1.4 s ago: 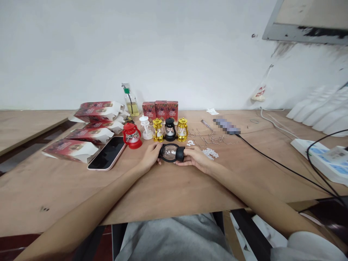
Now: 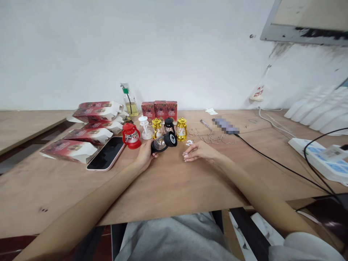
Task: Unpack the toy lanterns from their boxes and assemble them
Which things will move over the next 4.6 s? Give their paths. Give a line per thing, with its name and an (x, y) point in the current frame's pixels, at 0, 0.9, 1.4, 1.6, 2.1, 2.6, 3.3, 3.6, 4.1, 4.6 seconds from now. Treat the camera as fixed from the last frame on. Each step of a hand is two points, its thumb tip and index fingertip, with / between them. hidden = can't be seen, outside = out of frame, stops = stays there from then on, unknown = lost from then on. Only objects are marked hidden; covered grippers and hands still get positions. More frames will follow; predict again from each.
right hand: (184, 158)/(184, 155) (191, 163)/(195, 163) (187, 160)/(192, 163) (188, 151)/(189, 156) (190, 155)/(187, 152) (193, 164)/(193, 160) (191, 160)/(193, 158) (191, 153)/(190, 154) (198, 161)/(194, 158) (196, 160)/(198, 157)

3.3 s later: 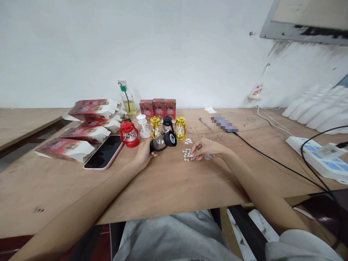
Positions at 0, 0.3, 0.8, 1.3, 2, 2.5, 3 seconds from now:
black toy lantern: (163, 142) (163, 142) (163, 142) (162, 142) (146, 137) (145, 135) (142, 133)
left hand: (156, 138)/(155, 142) (156, 138)/(155, 142) (156, 138)/(155, 142) (155, 138)/(155, 142) (147, 128)/(135, 125) (148, 130)/(139, 122) (159, 146)/(158, 133)
right hand: (190, 159)/(191, 156) (190, 152)/(189, 153) (197, 160)/(193, 157) (194, 158)/(196, 155) (189, 150)/(199, 155) (188, 167)/(190, 173) (180, 152)/(177, 152)

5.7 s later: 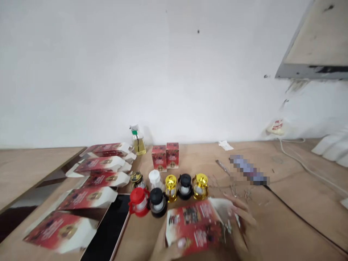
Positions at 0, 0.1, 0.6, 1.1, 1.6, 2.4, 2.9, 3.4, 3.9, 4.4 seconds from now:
red Christmas lantern box: (193, 227) (193, 225) (198, 234) (190, 220) (195, 227) (193, 234) (194, 232) (193, 242) (188, 239) (181, 215)
bronze toy lantern: hidden hidden hidden hidden hidden hidden hidden hidden outside (262, 197)
left hand: (177, 234)/(179, 215) (177, 233)/(178, 216) (181, 223)/(181, 209) (177, 214)/(179, 207) (183, 228)/(181, 214) (175, 217)/(182, 223) (178, 218)/(184, 226) (178, 222)/(184, 227) (171, 218)/(182, 224) (152, 207)/(172, 224)
right hand: (229, 219)/(224, 209) (228, 222)/(223, 215) (224, 223)/(223, 229) (217, 220)/(212, 217) (213, 224)/(207, 216) (214, 235)/(212, 225) (211, 233)/(206, 218) (207, 255)/(207, 236) outside/(212, 250) (303, 207)/(287, 205)

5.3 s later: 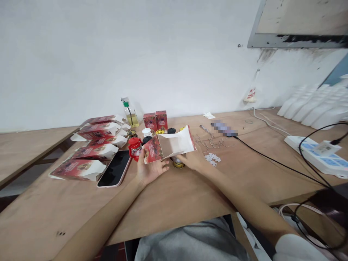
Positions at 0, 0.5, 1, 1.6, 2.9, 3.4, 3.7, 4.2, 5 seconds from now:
red Christmas lantern box: (166, 146) (177, 163) (176, 157) (176, 156) (180, 150) (180, 153) (180, 153) (181, 150) (184, 143)
left hand: (144, 147)/(164, 150) (157, 178)/(166, 167) (154, 161)/(170, 168) (156, 168)/(169, 166) (159, 167)/(171, 166) (167, 165)/(171, 161) (169, 164)/(172, 162) (170, 164)/(172, 163) (178, 174)/(176, 164)

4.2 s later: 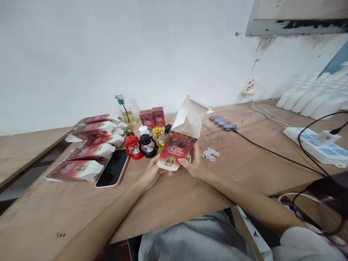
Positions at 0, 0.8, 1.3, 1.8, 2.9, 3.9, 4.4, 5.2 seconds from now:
red Christmas lantern box: (178, 146) (182, 140) (169, 158) (153, 200) hidden hidden hidden hidden
bronze toy lantern: hidden hidden hidden (176, 154) (176, 154) (173, 161) (174, 165) (171, 160)
left hand: (168, 161)/(171, 160) (176, 171)/(174, 161) unknown
right hand: (178, 160)/(184, 142) (187, 149)/(186, 138) (177, 167)/(175, 143) (163, 185)/(154, 182) (168, 163)/(168, 147) (180, 148)/(177, 142) (181, 151)/(177, 148) (176, 155)/(168, 146)

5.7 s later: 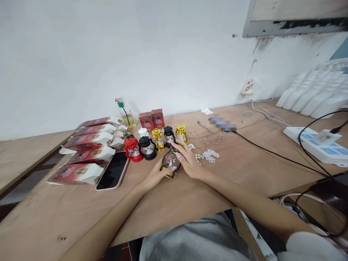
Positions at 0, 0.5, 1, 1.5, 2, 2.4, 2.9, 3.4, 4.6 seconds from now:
right hand: (176, 154)/(171, 142) (173, 153)/(168, 146) (180, 144)/(170, 144) (180, 146)/(168, 146) (172, 157)/(168, 148) (178, 147)/(168, 147) (174, 153)/(167, 148) (172, 155)/(168, 150) (181, 143)/(176, 148)

